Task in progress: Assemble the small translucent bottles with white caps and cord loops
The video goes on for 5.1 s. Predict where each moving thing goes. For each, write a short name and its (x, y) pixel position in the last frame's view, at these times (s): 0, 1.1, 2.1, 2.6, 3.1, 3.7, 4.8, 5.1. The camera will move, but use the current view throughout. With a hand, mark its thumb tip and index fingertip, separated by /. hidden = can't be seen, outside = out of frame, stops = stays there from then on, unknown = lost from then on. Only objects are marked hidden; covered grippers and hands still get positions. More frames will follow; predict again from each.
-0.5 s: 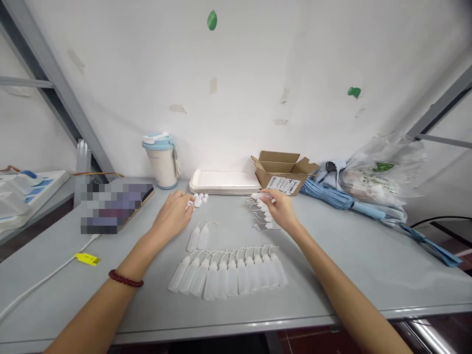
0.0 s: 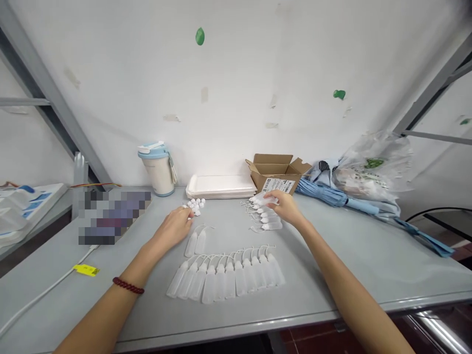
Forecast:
small translucent bottle: (201, 241) (202, 243) (233, 222) (230, 229) stops
white bottle cap: (191, 212) (197, 213) (212, 218) (216, 218) (219, 225) (219, 221) (221, 220) (222, 223)
left hand: (190, 219)/(193, 219) (190, 218)/(201, 213) (216, 216)/(214, 215) (217, 218)/(214, 216) (223, 225)/(215, 223) (220, 218)/(211, 220) (223, 224)/(227, 224) (223, 219)/(219, 235)
right hand: (268, 204)/(263, 200) (222, 246)/(201, 244) (230, 231)/(228, 226) (235, 234)/(223, 232) (237, 227)/(233, 229) (230, 222)/(233, 222) stops

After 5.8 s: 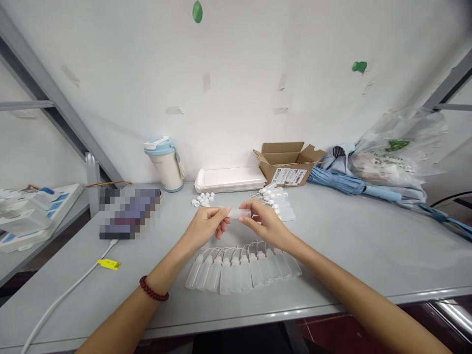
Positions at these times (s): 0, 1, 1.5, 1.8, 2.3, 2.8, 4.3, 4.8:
small translucent bottle: (237, 213) (241, 215) (240, 216) (239, 219) (242, 220) (273, 193) (277, 191) (279, 196)
small translucent bottle: (203, 240) (203, 240) (203, 240) (203, 240) (203, 240) (203, 240) (203, 240) (214, 237)
white bottle cap: (228, 213) (233, 217) (234, 218) (234, 219) (235, 221) (265, 195) (268, 191) (270, 198)
white bottle cap: hidden hidden hidden hidden hidden (204, 205) (198, 210) (210, 224)
left hand: (233, 208)/(229, 226) (240, 219)/(236, 229) (237, 213)/(232, 232) (238, 215)/(229, 234) (238, 217)/(232, 234) (200, 204)/(207, 202) (205, 212)/(203, 217) (213, 226)/(211, 233)
right hand: (240, 218)/(240, 212) (243, 209)/(248, 221) (243, 209)/(244, 220) (242, 211)/(254, 227) (242, 209)/(257, 223) (277, 187)/(280, 198) (276, 191)/(278, 192) (239, 231)/(229, 228)

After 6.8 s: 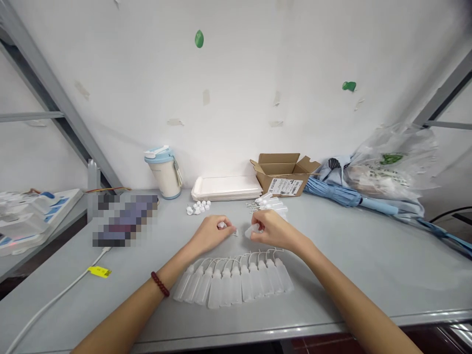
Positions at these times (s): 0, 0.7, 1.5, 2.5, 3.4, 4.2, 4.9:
small translucent bottle: (252, 230) (238, 227) (240, 223) (236, 226) stops
left hand: (237, 227)/(232, 232) (234, 222)/(236, 225) (231, 226)/(239, 219) (228, 214)/(225, 225) (234, 224)/(232, 228) (232, 219)/(228, 227) (231, 221)/(229, 229)
right hand: (256, 233)/(258, 231) (237, 232)/(241, 236) (234, 230)/(234, 220) (236, 234)/(236, 222) (229, 238)/(233, 225) (234, 229)/(236, 222) (233, 230)/(235, 222)

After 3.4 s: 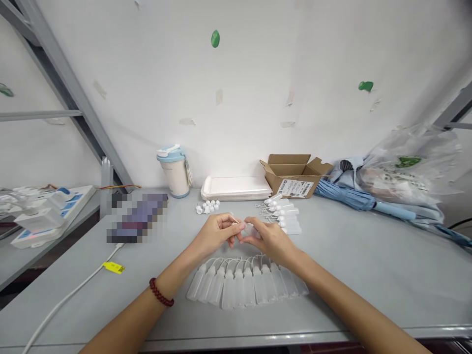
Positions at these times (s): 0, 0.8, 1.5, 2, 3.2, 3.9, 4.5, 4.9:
small translucent bottle: (249, 231) (247, 228) (248, 228) (245, 231) (253, 228) (253, 228) (250, 227) (252, 220)
left hand: (246, 225)/(243, 229) (244, 220)/(239, 227) (243, 222)/(241, 230) (242, 227)/(237, 236) (244, 224)/(244, 234) (245, 227)/(244, 240) (248, 231)/(243, 239) (241, 223)/(238, 232)
right hand: (240, 239)/(244, 226) (245, 230)/(247, 223) (244, 231)/(245, 223) (244, 236)/(245, 229) (246, 231)/(246, 230) (245, 231)/(246, 229) (250, 224)/(251, 233) (256, 216)/(257, 225)

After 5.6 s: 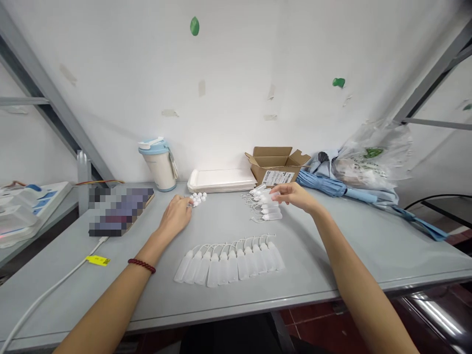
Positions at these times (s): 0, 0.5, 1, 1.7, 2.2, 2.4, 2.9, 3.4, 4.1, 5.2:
small translucent bottle: (277, 257) (277, 257) (277, 257) (279, 254) (268, 222) (239, 218) (232, 220) (233, 220) (232, 218) (232, 216)
white bottle cap: (190, 203) (191, 204) (191, 206) (201, 209) (211, 210) (218, 211) (227, 216) stops
left hand: (190, 207)/(193, 203) (190, 207)/(192, 206) (197, 210)/(191, 215) (210, 211)/(202, 216) (220, 211)/(213, 214) (224, 212)/(219, 214) (228, 217)/(232, 216) (229, 218)/(230, 221) (228, 219)/(229, 222) (228, 217)/(227, 223)
right hand: (273, 198)/(271, 196) (274, 210)/(279, 200) (275, 215)/(287, 210) (275, 252)/(290, 252) (265, 220)/(273, 226) (241, 218)/(248, 222) (230, 228)/(236, 229) (232, 227)/(231, 221) (231, 227)/(234, 224) (234, 223)/(229, 215)

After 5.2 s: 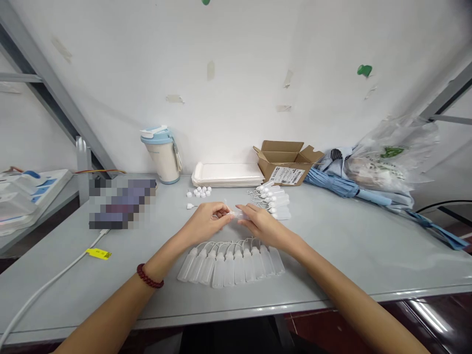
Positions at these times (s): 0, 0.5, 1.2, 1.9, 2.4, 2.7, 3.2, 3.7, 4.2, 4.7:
small translucent bottle: (239, 213) (242, 217) (240, 211) (242, 208) (243, 211) (244, 211) (240, 213) (242, 214) (275, 181) (274, 186)
white bottle cap: (232, 213) (233, 214) (229, 209) (231, 209) (235, 211) (235, 210) (231, 213) (236, 214) (268, 180) (266, 187)
left hand: (235, 214)/(233, 221) (236, 217)/(237, 216) (233, 205)/(228, 219) (234, 206)/(235, 217) (237, 213)/(235, 221) (237, 212)/(237, 218) (235, 205)/(230, 225) (239, 213)/(232, 228) (196, 209)/(195, 204) (192, 212)/(196, 208)
right hand: (240, 220)/(235, 211) (242, 207)/(245, 214) (238, 219)/(241, 209) (244, 210)/(241, 207) (248, 203)/(248, 214) (248, 201)/(251, 216) (242, 217)/(238, 212) (243, 209)/(241, 218) (281, 182)/(275, 179) (282, 188)/(275, 182)

